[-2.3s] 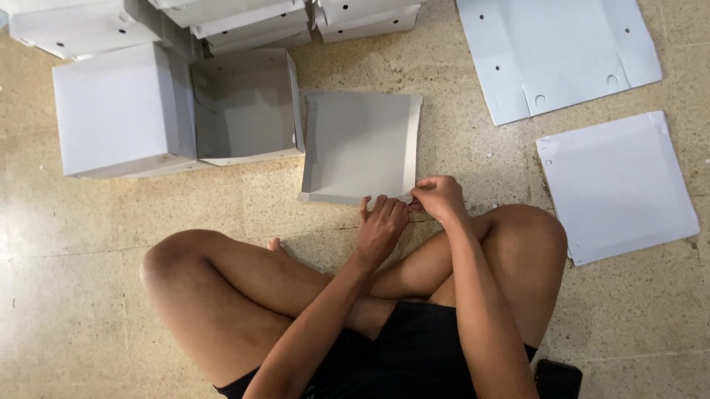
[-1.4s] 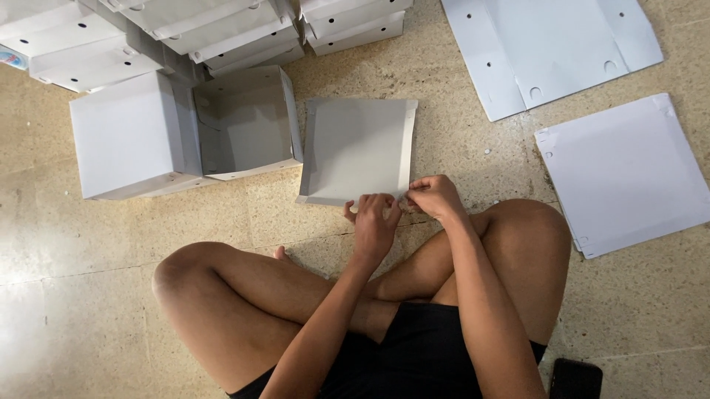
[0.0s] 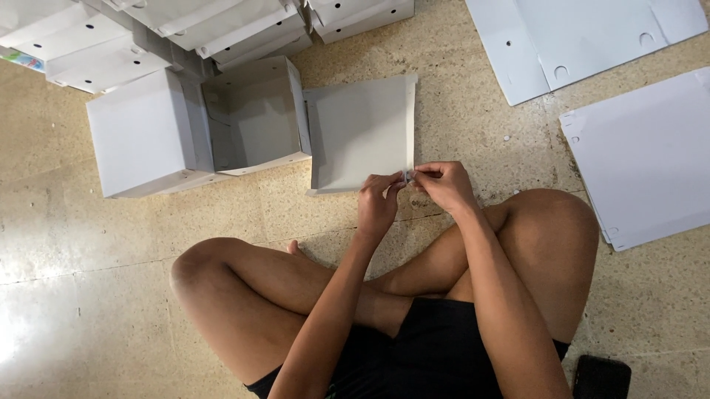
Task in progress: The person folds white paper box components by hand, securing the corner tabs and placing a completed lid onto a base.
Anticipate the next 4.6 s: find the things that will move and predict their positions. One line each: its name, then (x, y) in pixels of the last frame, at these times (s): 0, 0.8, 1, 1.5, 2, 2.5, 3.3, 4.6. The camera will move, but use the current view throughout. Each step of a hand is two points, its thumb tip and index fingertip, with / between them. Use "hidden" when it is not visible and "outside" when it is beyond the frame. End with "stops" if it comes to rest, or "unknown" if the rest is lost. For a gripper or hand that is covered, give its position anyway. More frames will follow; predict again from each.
white paper box lid: (362, 134) (360, 129) (361, 132) (361, 136) (381, 176) (380, 183) (373, 172) (366, 179)
left hand: (402, 181)/(401, 171) (401, 174)/(405, 166) (400, 174)/(406, 168) (407, 177)/(408, 170) (418, 218)/(419, 218) (441, 120)/(437, 121) (424, 131)/(420, 114) (415, 148)/(417, 142)
right hand: (413, 174)/(414, 172) (413, 168)/(420, 151) (411, 172)/(414, 162) (414, 178)/(411, 172) (437, 154)/(436, 151) (441, 139)/(436, 144) (442, 142)/(438, 142) (425, 147)/(424, 147)

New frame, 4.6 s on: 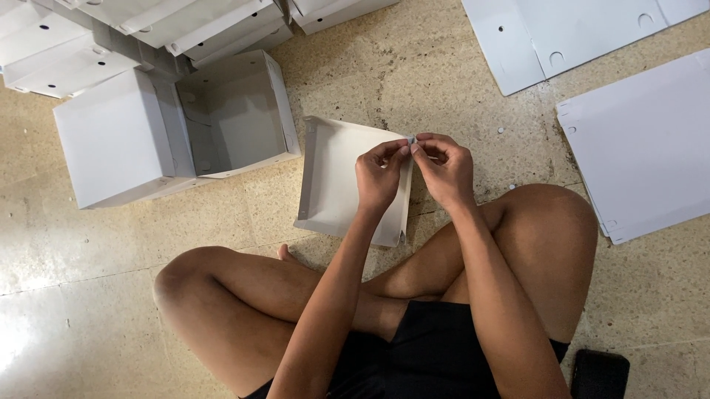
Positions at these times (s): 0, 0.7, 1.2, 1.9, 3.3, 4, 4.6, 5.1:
white paper box lid: (355, 181) (366, 180) (400, 156) (360, 163) (369, 168) (371, 190) (375, 200) (376, 188)
left hand: (406, 147)/(407, 140) (427, 152)/(424, 140) (448, 221)/(448, 217) (418, 160)/(418, 130) (405, 222)/(423, 180) (420, 254)/(429, 247) (416, 269)/(421, 260) (407, 245)/(402, 242)
right hand: (415, 146)/(415, 146) (435, 137)/(428, 135) (445, 142)/(459, 134) (433, 157)/(438, 156) (432, 172)/(436, 162) (422, 136)/(433, 132) (429, 147)/(430, 139) (437, 145)/(431, 127)

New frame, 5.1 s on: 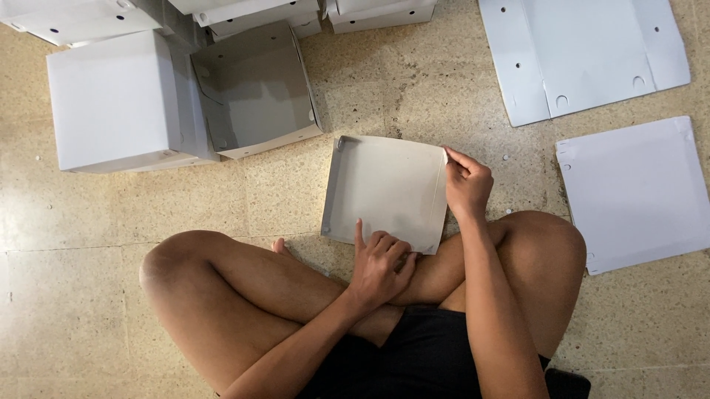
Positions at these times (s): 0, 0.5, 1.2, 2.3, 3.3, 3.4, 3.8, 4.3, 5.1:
white paper box lid: (387, 194) (393, 168) (372, 153) (359, 139) (363, 136) (364, 136) (361, 131) (361, 132) (362, 145)
left hand: (414, 254)/(408, 250) (411, 232)/(403, 232) (401, 210)/(399, 210) (398, 191)/(397, 189) (395, 188)/(400, 185) (399, 191)/(401, 187) (400, 190)/(400, 186) (401, 190)/(403, 184) (397, 201)/(397, 202)
right hand: (449, 162)/(446, 144) (458, 161)/(467, 145) (408, 197)/(413, 190) (402, 188)/(408, 172) (405, 187)/(411, 171) (406, 188)/(411, 172) (405, 188)/(408, 173) (404, 188)/(414, 172) (402, 203)/(406, 192)

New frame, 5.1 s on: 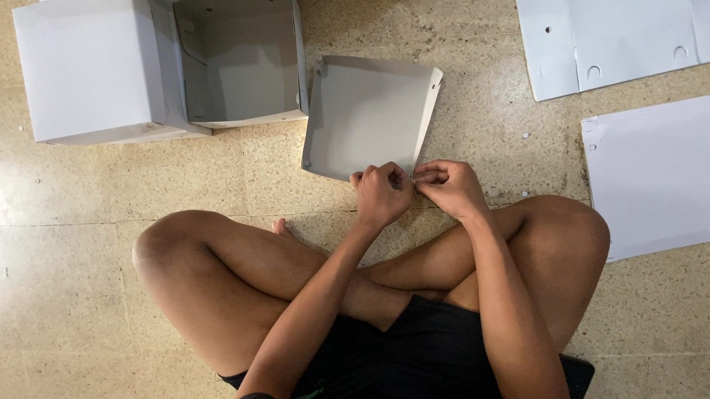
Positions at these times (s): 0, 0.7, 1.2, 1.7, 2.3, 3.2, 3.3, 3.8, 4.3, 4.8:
white paper box lid: (369, 120) (387, 147) (366, 156) (359, 161) (355, 159) (359, 162) (359, 161) (356, 161) (357, 159) (353, 156)
left hand: (405, 183)/(405, 183) (417, 218)/(407, 220) (454, 155)/(427, 146) (416, 150)/(416, 146) (412, 152)/(414, 143) (415, 148)/(422, 146) (417, 151)/(421, 147) stops
right hand: (411, 184)/(415, 173) (440, 146)/(448, 144) (446, 150)/(443, 119) (426, 157)/(433, 150) (427, 152)/(425, 149) stops

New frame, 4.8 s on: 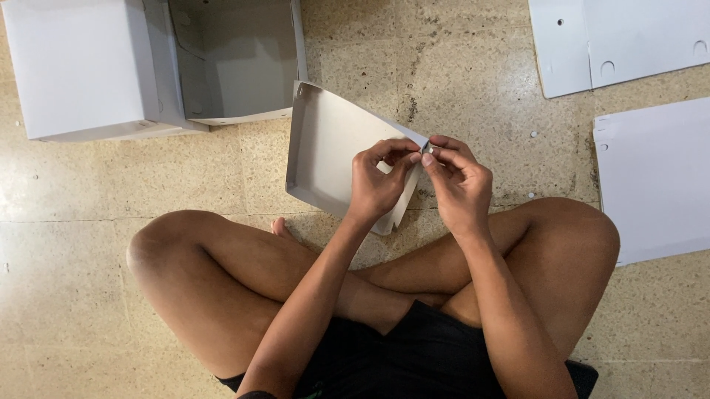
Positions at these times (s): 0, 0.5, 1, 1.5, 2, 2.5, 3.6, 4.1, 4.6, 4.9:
white paper box lid: (353, 156) (353, 156) (351, 160) (351, 174) (356, 179) (380, 161) (403, 142) (389, 143) stops
left hand: (425, 153)/(421, 148) (422, 149)/(422, 146) (417, 161)/(419, 157) (422, 184)/(424, 188) (427, 198)/(428, 201) (441, 222)/(443, 206) (451, 218)/(466, 202) (458, 191)/(459, 180) (462, 201)/(457, 184) (453, 194)/(452, 191)
right hand: (426, 157)/(427, 154) (426, 157)/(428, 153) (420, 167)/(438, 142) (440, 190)/(428, 182) (458, 206)/(449, 203) (462, 207)/(459, 202) (454, 212)/(486, 177) (455, 206)/(476, 171) (457, 200)/(485, 179) (457, 201)/(483, 184)

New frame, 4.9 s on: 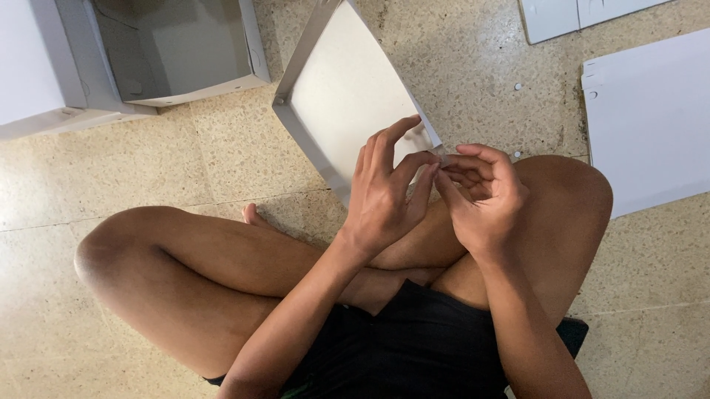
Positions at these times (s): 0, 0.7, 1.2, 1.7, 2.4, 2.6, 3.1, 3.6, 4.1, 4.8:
left hand: (431, 163)/(430, 160) (429, 161)/(417, 142) (428, 159)/(431, 153) (428, 159)/(440, 157) (426, 151)/(428, 153) (430, 154)/(433, 152) (431, 155)/(437, 155) (434, 158)/(433, 153) (428, 156)/(433, 153) (428, 152)/(428, 150)
right hand: (437, 170)/(464, 149) (439, 166)/(461, 146) (442, 160)/(471, 134) (442, 157)/(474, 133) (431, 163)/(460, 132) (435, 160)/(464, 137) (437, 160)/(469, 142) (438, 159)/(470, 148) (437, 157)/(468, 149) (439, 162)/(459, 149)

